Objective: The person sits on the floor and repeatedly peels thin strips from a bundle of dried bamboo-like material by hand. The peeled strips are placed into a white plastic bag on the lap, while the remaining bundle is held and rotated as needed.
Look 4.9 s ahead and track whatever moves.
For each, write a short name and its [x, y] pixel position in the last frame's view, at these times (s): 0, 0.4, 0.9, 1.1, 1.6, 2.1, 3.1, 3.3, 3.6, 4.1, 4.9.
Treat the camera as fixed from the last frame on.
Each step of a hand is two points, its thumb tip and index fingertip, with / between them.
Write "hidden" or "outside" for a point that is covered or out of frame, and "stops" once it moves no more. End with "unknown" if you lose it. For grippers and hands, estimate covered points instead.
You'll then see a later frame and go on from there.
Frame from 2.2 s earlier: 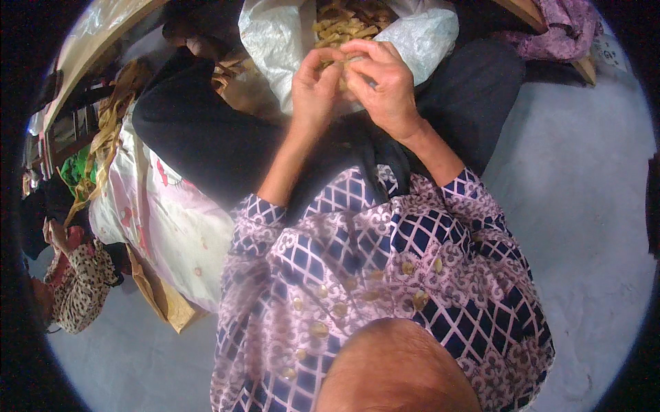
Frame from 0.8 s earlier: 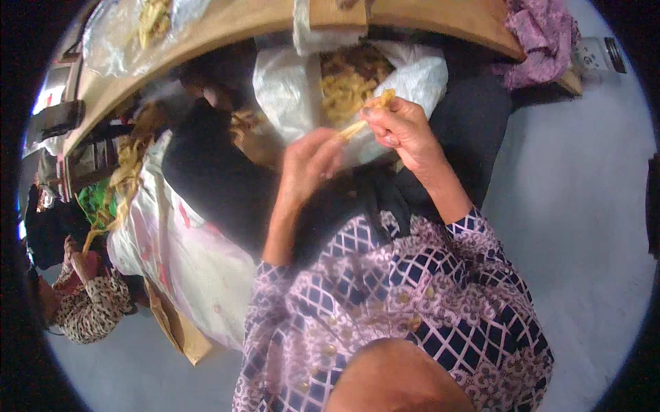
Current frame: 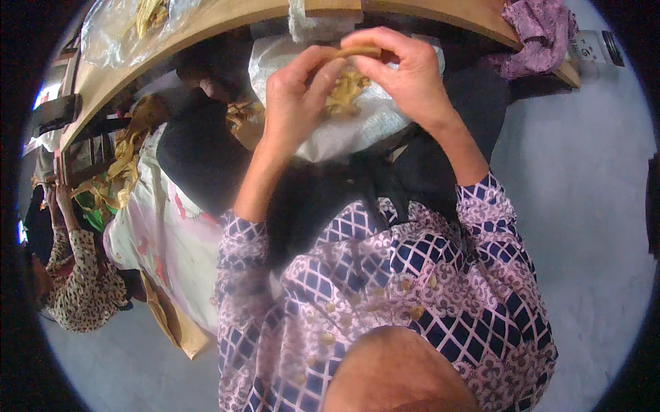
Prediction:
short yellow dried strip: [353, 51] [368, 84] [388, 134] [370, 106] [357, 102] [350, 115] [361, 118] [350, 124] [334, 65] [320, 40] [389, 100]
left hand: [336, 68]/[336, 61] [356, 103]/[354, 90] [352, 112]/[352, 119] [349, 100]/[359, 117] [342, 104]/[352, 105] [340, 110]/[346, 118] [338, 123]/[343, 138] [331, 124]/[336, 139] [303, 76]/[307, 87] [303, 57]/[303, 52] [354, 95]/[360, 103]
right hand: [360, 63]/[355, 42] [374, 48]/[366, 43] [383, 146]/[361, 156] [363, 116]/[340, 106] [355, 112]/[357, 94] [358, 112]/[356, 107] [350, 123]/[347, 119] [364, 109]/[367, 114] [373, 39]/[371, 43] [368, 25]/[376, 15] [373, 121]/[345, 105]

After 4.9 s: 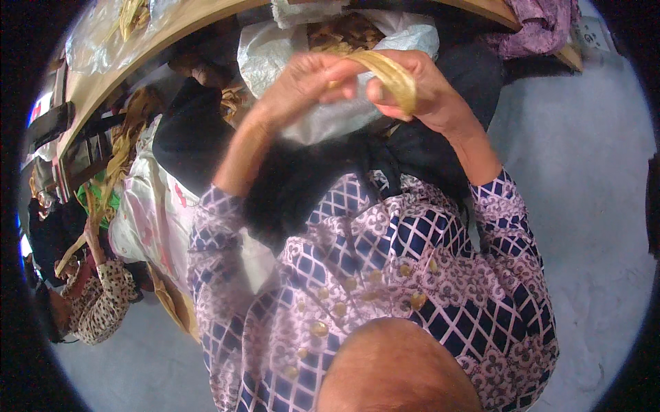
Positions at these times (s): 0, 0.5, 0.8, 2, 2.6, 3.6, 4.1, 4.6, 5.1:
short yellow dried strip: [388, 74] [352, 76] [348, 75] [354, 87] [326, 93] [350, 77] [336, 79] [349, 91] [349, 93]
left hand: [349, 69]/[356, 76] [340, 73]/[353, 79] [333, 68]/[342, 75] [336, 89]/[346, 106] [318, 72]/[338, 64] [339, 91]/[344, 68] [333, 84]/[330, 72] [339, 95]/[337, 77] [325, 98]/[329, 112]
right hand: [369, 100]/[340, 81] [355, 79]/[354, 62] [344, 81]/[345, 74] [362, 70]/[365, 75] [343, 124]/[329, 110] [351, 73]/[356, 87] [342, 86]/[337, 74] [358, 77]/[345, 86] [368, 61]/[364, 71]

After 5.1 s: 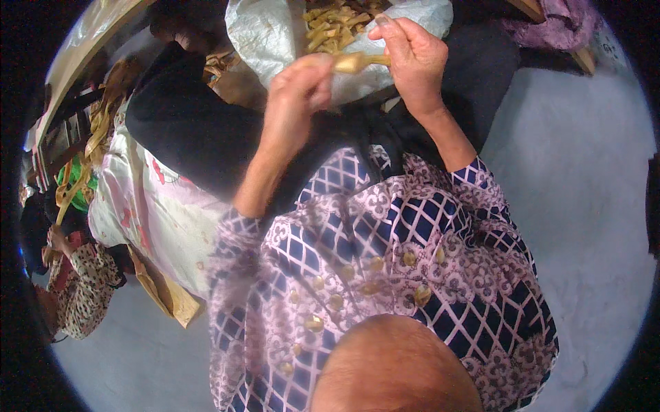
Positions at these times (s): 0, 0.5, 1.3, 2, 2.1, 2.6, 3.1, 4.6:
short yellow dried strip: [353, 63] [338, 86] [355, 114] [331, 65] [341, 61] [356, 75] outside outside
left hand: [326, 66]/[328, 83] [305, 75]/[305, 105] [337, 103]/[334, 126] [309, 77]/[286, 54] [332, 84]/[314, 51] [331, 83]/[325, 83] outside outside
right hand: [379, 30]/[372, 40] [352, 102]/[351, 65] [356, 121]/[367, 115] [379, 56]/[360, 60] [375, 54]/[357, 59] [383, 59]/[372, 65] outside outside

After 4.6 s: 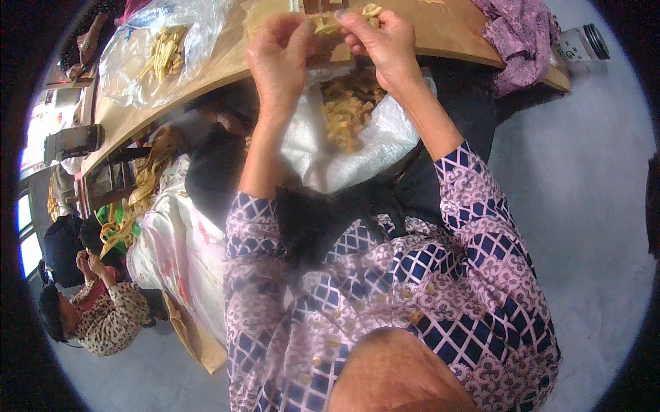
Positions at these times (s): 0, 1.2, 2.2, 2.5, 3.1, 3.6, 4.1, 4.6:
long yellow dried strip: hidden [258, 143] [267, 146] [263, 127] [343, 152] [371, 97] [341, 164] [325, 142]
left hand: [314, 23]/[311, 21] [259, 112]/[256, 111] [304, 161]/[299, 155] [265, 147]/[270, 149] [436, 131]/[430, 118] [277, 135]/[288, 148] [450, 83]/[464, 109] [289, 135]/[285, 139]
right hand: [341, 17]/[349, 19] [366, 114]/[362, 107] [365, 132]/[360, 127] [355, 126]/[351, 121] [479, 118]/[474, 113] [599, 83]/[590, 71] [320, 176]/[322, 174] [358, 158]/[340, 146]

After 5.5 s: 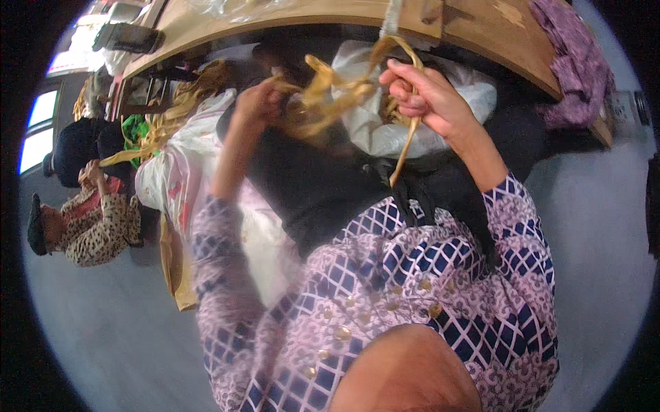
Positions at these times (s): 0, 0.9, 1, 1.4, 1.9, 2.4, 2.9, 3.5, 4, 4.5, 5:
long yellow dried strip: [335, 95] [382, 100] [428, 70] [455, 67] [448, 89] [454, 84] [314, 118] [290, 99] [357, 67] [346, 93] [324, 93]
left hand: [273, 83]/[272, 94] outside [375, 96]/[363, 37] [380, 120]/[364, 78] [382, 142]/[385, 129] [372, 140]/[374, 122] [296, 47]/[296, 53] [291, 60]/[294, 60] [262, 53]/[271, 48] [276, 66]/[267, 62] [304, 60]/[319, 57]
right hand: [398, 60]/[384, 79] [534, 21]/[508, 27] [600, 71]/[590, 46] [543, 83]/[543, 60] [447, 115]/[443, 97] [417, 118]/[412, 101] [392, 119]/[387, 104] [376, 121]/[374, 108] [354, 116]/[354, 105] [315, 107]/[319, 93] [299, 88]/[307, 92]

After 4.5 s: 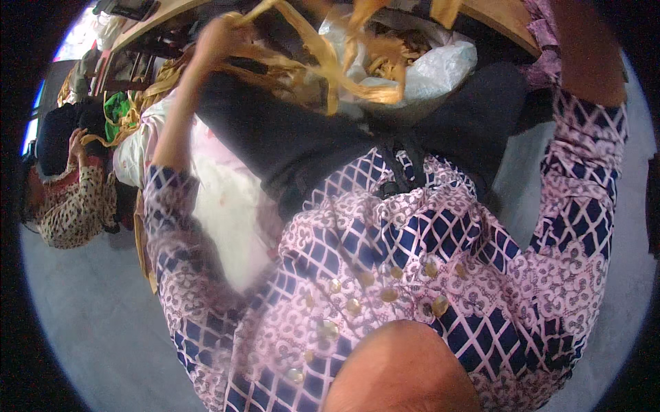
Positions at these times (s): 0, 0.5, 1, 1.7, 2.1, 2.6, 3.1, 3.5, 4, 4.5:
long yellow dried strip: [325, 57] [301, 50] [370, 55] [376, 47] [404, 75] [410, 59] [395, 31] [402, 44] [414, 63] [414, 92]
left hand: [251, 32]/[242, 29] [283, 19]/[298, 19] [341, 50]/[342, 61] [277, 29]/[281, 21] outside [414, 78]/[420, 69] [413, 49]/[410, 38] [398, 79]/[388, 54] [400, 73]/[395, 67] [392, 74]/[388, 77]
right hand: [290, 58]/[296, 46] [274, 35]/[283, 42] [396, 25]/[391, 22] [412, 55]/[411, 47] [426, 60]/[420, 58] [430, 64]/[430, 60] [426, 28]/[426, 22] [419, 47]/[417, 38] [426, 55]/[426, 66] [420, 103]/[414, 104]

